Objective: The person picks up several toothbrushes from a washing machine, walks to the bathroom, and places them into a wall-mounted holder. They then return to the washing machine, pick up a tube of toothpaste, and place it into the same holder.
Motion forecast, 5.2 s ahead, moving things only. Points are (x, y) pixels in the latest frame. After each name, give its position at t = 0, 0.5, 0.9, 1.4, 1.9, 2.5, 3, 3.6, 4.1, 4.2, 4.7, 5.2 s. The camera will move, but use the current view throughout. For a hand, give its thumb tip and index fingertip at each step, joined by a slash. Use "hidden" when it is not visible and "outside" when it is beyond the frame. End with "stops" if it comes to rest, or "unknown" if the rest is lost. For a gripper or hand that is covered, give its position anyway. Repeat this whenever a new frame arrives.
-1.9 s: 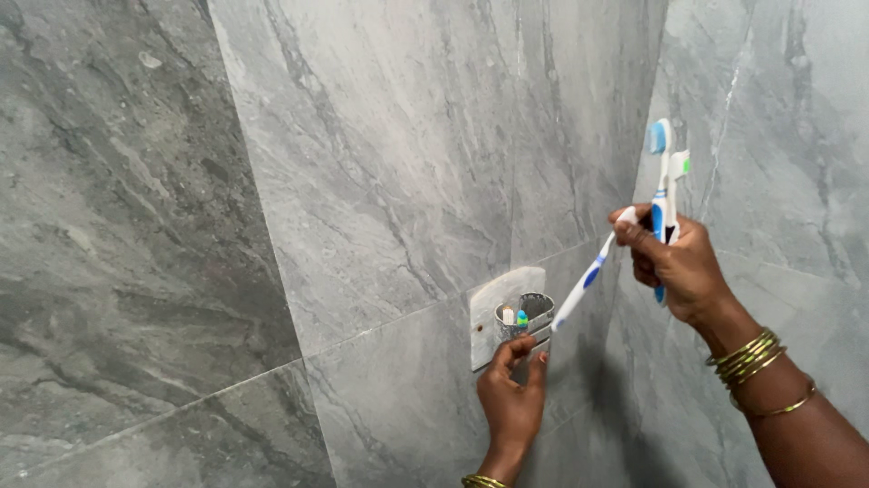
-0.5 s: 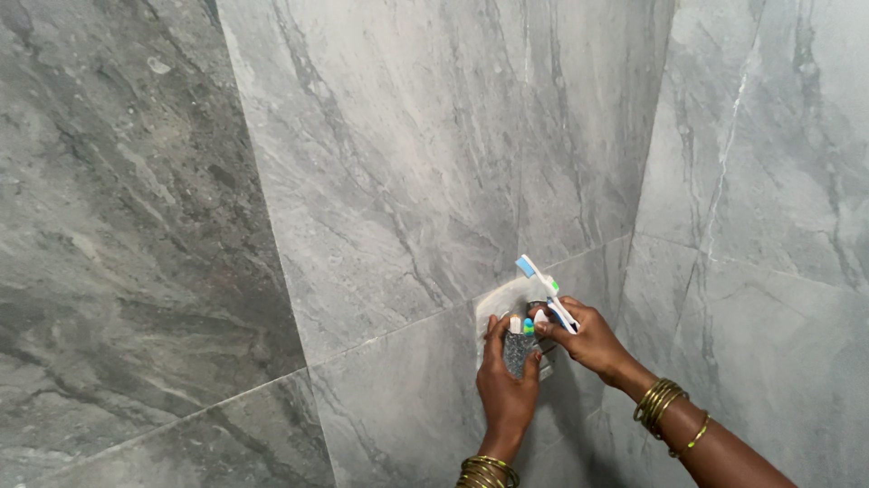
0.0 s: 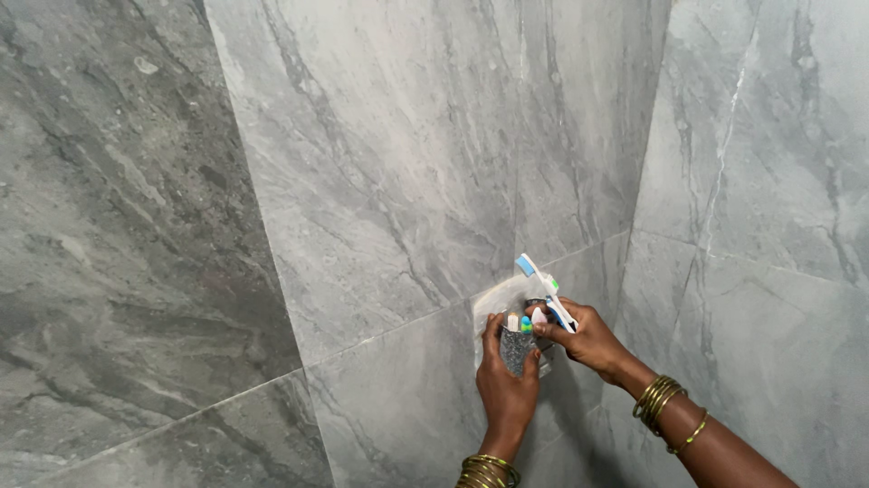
white and black toothbrush with green bristles: (563, 312) (568, 312) (612, 350) (608, 373) (611, 382) (633, 290) (562, 300) (553, 315) stops
light blue and white toothbrush with blue bristles: (550, 294) (556, 297) (607, 332) (593, 365) (590, 392) (511, 377) (502, 390) (506, 390) (511, 391) (510, 392) (513, 389) (539, 387)
left hand: (536, 352)/(498, 313) (533, 358)/(499, 323) (579, 384)/(561, 366) (608, 407)/(590, 378) (610, 403)/(616, 394) (526, 381)/(533, 392) (518, 379)/(521, 392) (521, 381)/(523, 395) (526, 382)/(529, 396) (527, 382)/(529, 395) (529, 381)/(531, 392) (554, 392)/(542, 372)
right hand: (537, 327)/(529, 312) (538, 331)/(534, 306) (621, 311)/(576, 307) (605, 366)/(573, 350) (636, 359)/(621, 320) (667, 268)/(667, 246) (586, 270)/(581, 254) (559, 303)/(551, 289) (553, 318)/(544, 304) (554, 320)/(544, 305) (557, 327)/(546, 300) (563, 363)/(551, 337)

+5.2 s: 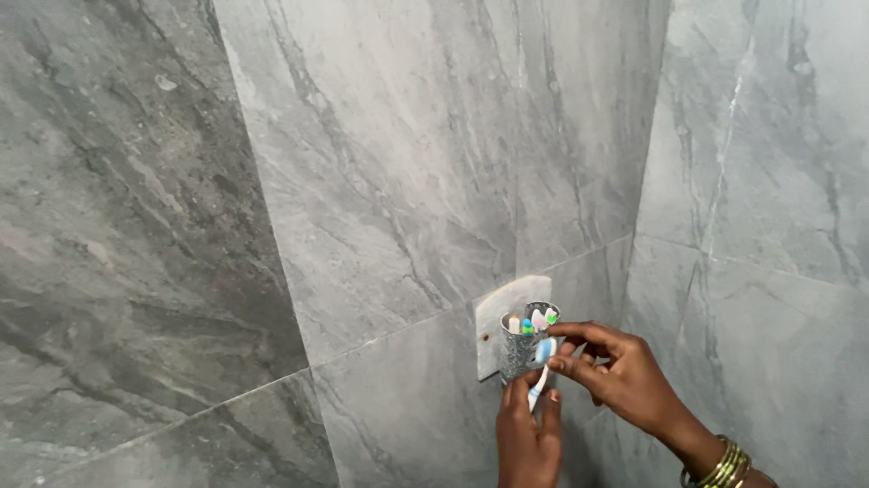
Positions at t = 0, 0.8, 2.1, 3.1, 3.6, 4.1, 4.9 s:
light blue and white toothbrush with blue bristles: (538, 386) (640, 272) (555, 309) stops
left hand: (553, 392)/(542, 372) (585, 407)/(551, 360) (561, 409)/(526, 365) (569, 413)/(535, 368) (562, 416)/(529, 372) (592, 453)/(575, 396) (634, 449)/(606, 402)
right hand: (561, 363)/(550, 337) (689, 236)/(681, 220) (572, 285)/(564, 274) (562, 318)/(550, 302) (572, 321)/(562, 290) (590, 417)/(589, 366) (628, 433)/(629, 391)

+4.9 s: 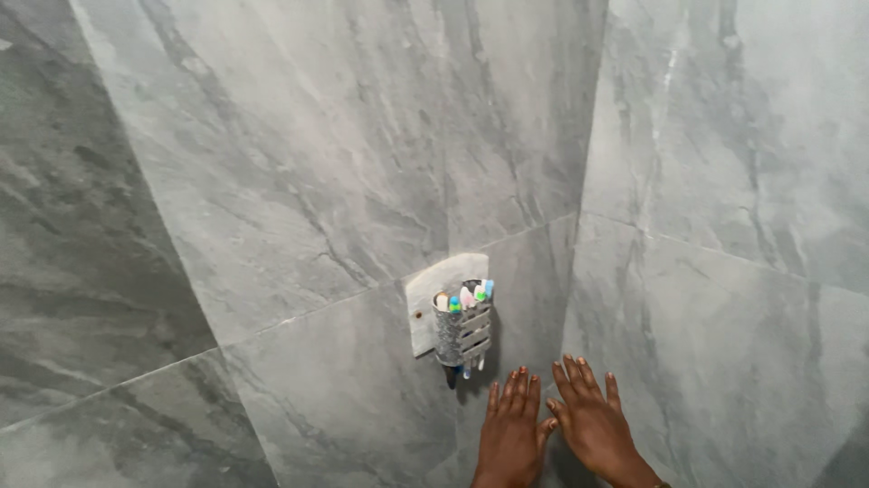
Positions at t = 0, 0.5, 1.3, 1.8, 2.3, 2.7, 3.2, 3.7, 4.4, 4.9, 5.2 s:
left hand: (555, 419)/(533, 376) (574, 454)/(549, 395) outside outside unknown
right hand: (553, 404)/(558, 365) (570, 437)/(587, 397) outside outside unknown

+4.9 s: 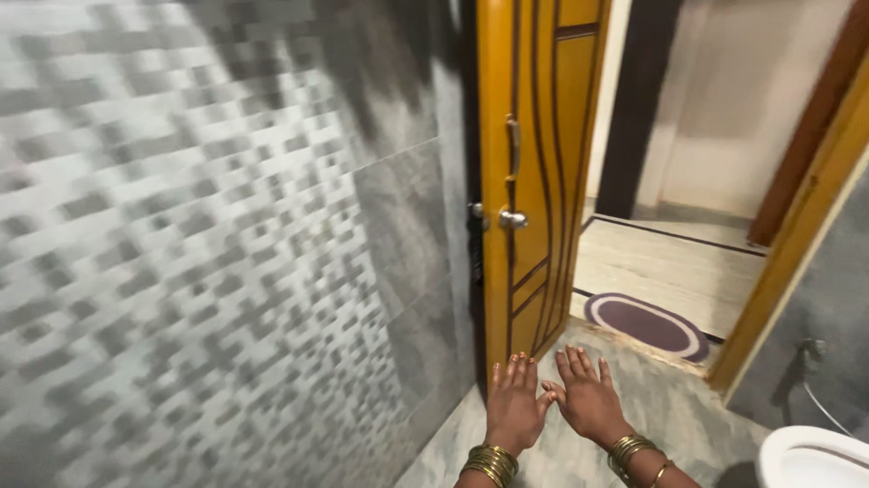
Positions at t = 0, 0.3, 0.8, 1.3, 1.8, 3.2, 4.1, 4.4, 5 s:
left hand: (555, 394)/(530, 357) (570, 336)/(552, 306) (613, 277)/(603, 258) (643, 228)/(636, 213) (661, 196)/(657, 185) (693, 160)/(693, 153) (727, 151)/(727, 144) (738, 150)/(740, 142) (750, 149)/(756, 141)
right hand: (548, 387)/(562, 352) (565, 330)/(580, 307) (613, 276)/(625, 258) (643, 229)/(657, 215) (661, 196)/(679, 187) (694, 163)/(705, 154) (728, 152)/(740, 145) (739, 152)/(754, 144) (753, 153)/(768, 146)

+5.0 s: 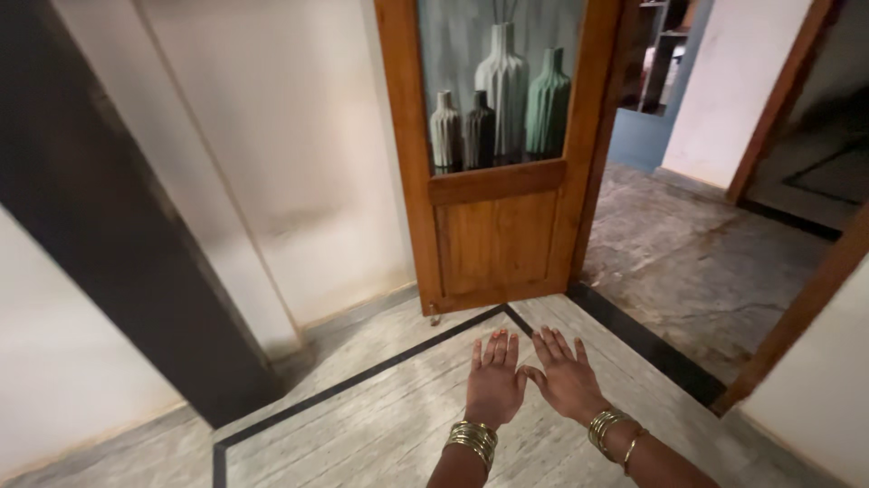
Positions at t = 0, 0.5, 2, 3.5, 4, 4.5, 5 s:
left hand: (525, 370)/(512, 335) (575, 307)/(558, 278) (644, 189)/(642, 173) (767, 136)/(772, 124) (825, 130)/(831, 118) outside outside
right hand: (528, 369)/(536, 333) (573, 312)/(581, 284) (647, 202)/(665, 189) (770, 143)/(790, 135) (825, 135)/(847, 127) outside outside

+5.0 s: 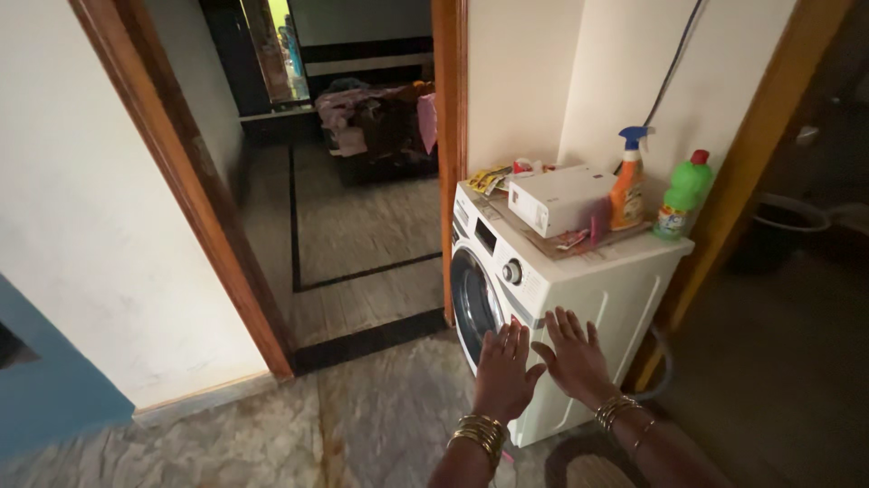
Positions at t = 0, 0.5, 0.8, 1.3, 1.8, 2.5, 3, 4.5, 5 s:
red and white toothpaste tube: (573, 240) (573, 240) (573, 240) (573, 240) (572, 237) (571, 234) (575, 228) (573, 230) (592, 233)
pink rectangular scrub pad: (599, 224) (599, 224) (599, 224) (599, 224) (599, 224) (599, 224) (599, 224) (610, 240) (618, 250)
left hand: (545, 364)/(523, 324) (524, 278)/(515, 252) (531, 262)/(526, 237) (533, 244)/(536, 220) (535, 242)/(546, 215) (535, 223)/(548, 209) (559, 200)/(561, 196) (569, 211)/(572, 212) (588, 209)/(589, 216)
right hand: (535, 345)/(550, 313) (523, 271)/(539, 248) (535, 255)/(552, 233) (546, 234)/(555, 219) (554, 226)/(564, 221) (554, 233)/(564, 221) (564, 219)/(576, 215) (611, 236)/(622, 233) (614, 245)/(627, 245)

